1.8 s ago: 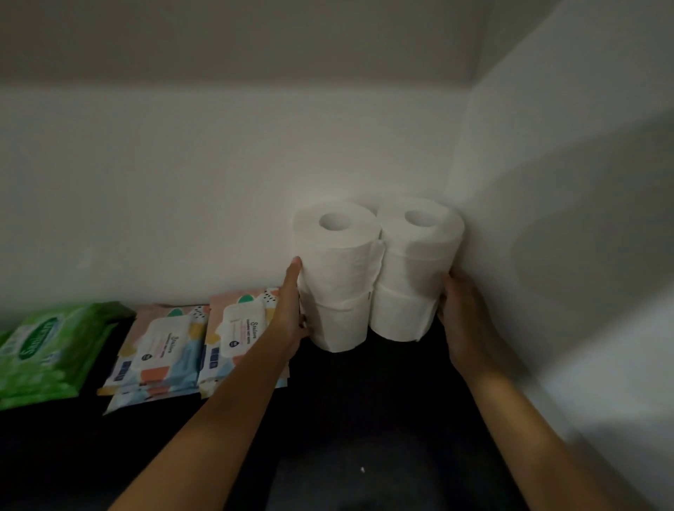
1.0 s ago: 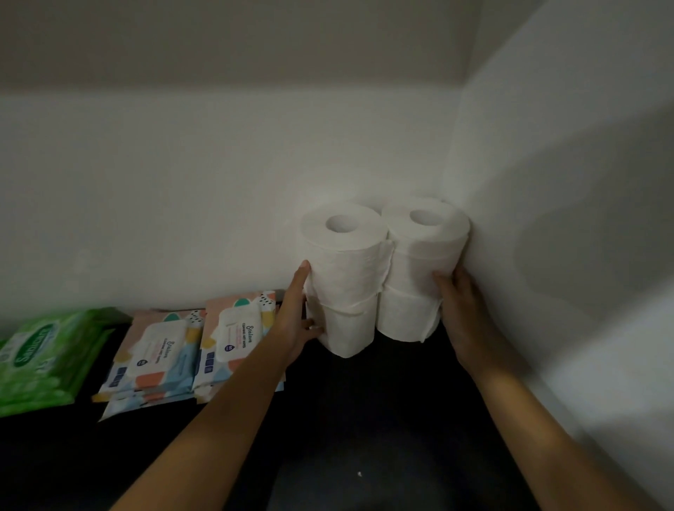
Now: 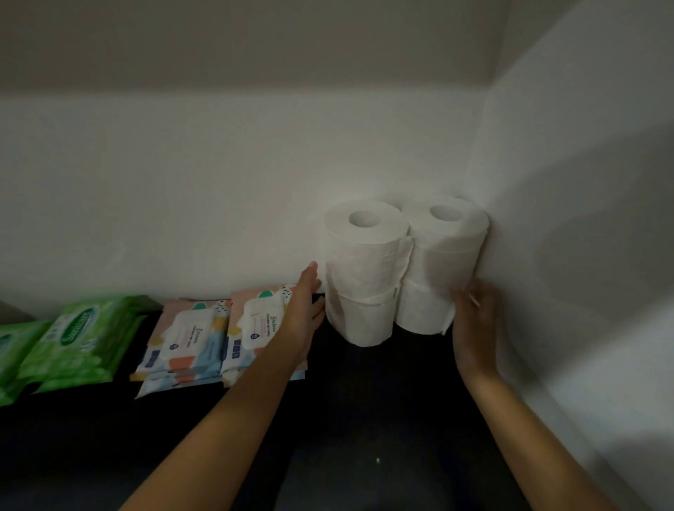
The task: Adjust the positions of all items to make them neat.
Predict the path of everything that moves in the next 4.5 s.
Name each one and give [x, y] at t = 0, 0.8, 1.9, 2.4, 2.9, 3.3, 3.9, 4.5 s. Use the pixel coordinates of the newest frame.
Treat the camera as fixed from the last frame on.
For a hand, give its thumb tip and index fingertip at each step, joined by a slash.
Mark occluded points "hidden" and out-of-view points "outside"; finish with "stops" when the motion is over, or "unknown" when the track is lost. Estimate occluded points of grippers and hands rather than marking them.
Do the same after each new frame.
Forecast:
short stack of pastel wipe packs: [184, 342] [184, 342] [184, 341] [184, 345] [140, 346] stops
tall stack of pastel wipe packs: [258, 330] [258, 330] [262, 332] [272, 334] [275, 335] [281, 333] [275, 332] [264, 322]
left hand: [317, 263]/[316, 272] [228, 332]/[230, 316] [182, 335]/[189, 330] [190, 338]/[192, 332] [247, 321]/[244, 312] [254, 335]/[264, 315] [266, 391]/[270, 324] [244, 361]/[251, 313]
right hand: [455, 284]/[466, 272] [291, 343]/[316, 328] [265, 378]/[279, 327] [280, 379]/[292, 328] [295, 340]/[298, 336] [302, 344]/[304, 334] [301, 329]/[296, 328] [289, 325]/[287, 322]

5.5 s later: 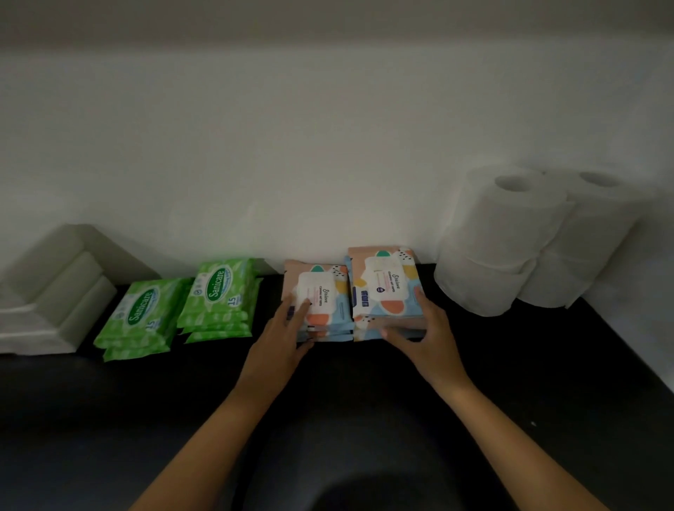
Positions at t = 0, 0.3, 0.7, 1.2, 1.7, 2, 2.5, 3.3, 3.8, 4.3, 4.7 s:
short stack of green wipe packs: [141, 316] [141, 316] [141, 316] [141, 316] [141, 316] [154, 317] [173, 305] [170, 303] [169, 299] [157, 301] [157, 301]
left hand: [314, 339]/[305, 293] [314, 334]/[304, 293] [316, 332]/[303, 290] [277, 324]/[262, 290] [122, 308]/[118, 293] [131, 322]/[116, 309] [154, 314]/[157, 299] [156, 335]/[159, 298] [152, 328]/[160, 294] [125, 337]/[129, 298] outside
right hand: [381, 330]/[408, 287] [395, 336]/[394, 294] [395, 331]/[395, 289] [352, 313]/[366, 265] [219, 312]/[261, 299] [215, 295]/[255, 290] [221, 300]/[242, 295] [223, 337]/[226, 290] [223, 328]/[228, 284] [205, 329]/[228, 274] [71, 337]/[107, 295]

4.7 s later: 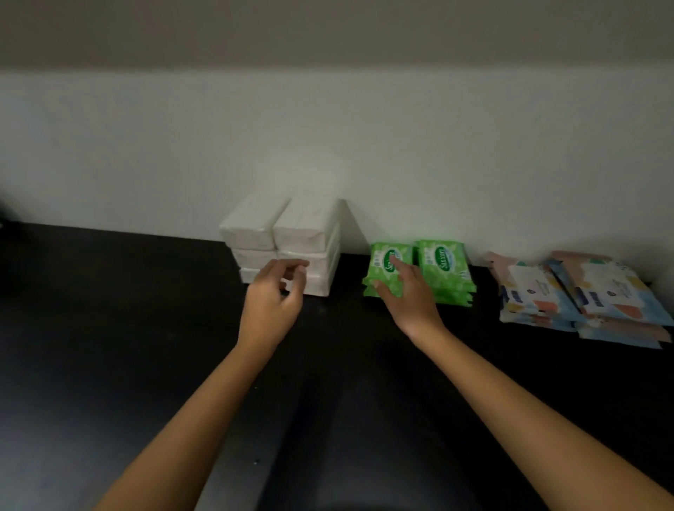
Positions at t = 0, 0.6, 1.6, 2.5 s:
left hand: [300, 266]/[303, 261] [217, 237]/[230, 241] [246, 230]/[254, 219] [238, 223]/[258, 235]
right hand: [375, 279]/[389, 254] [305, 296]/[339, 265] [299, 247]/[327, 202] [288, 250]/[320, 244]

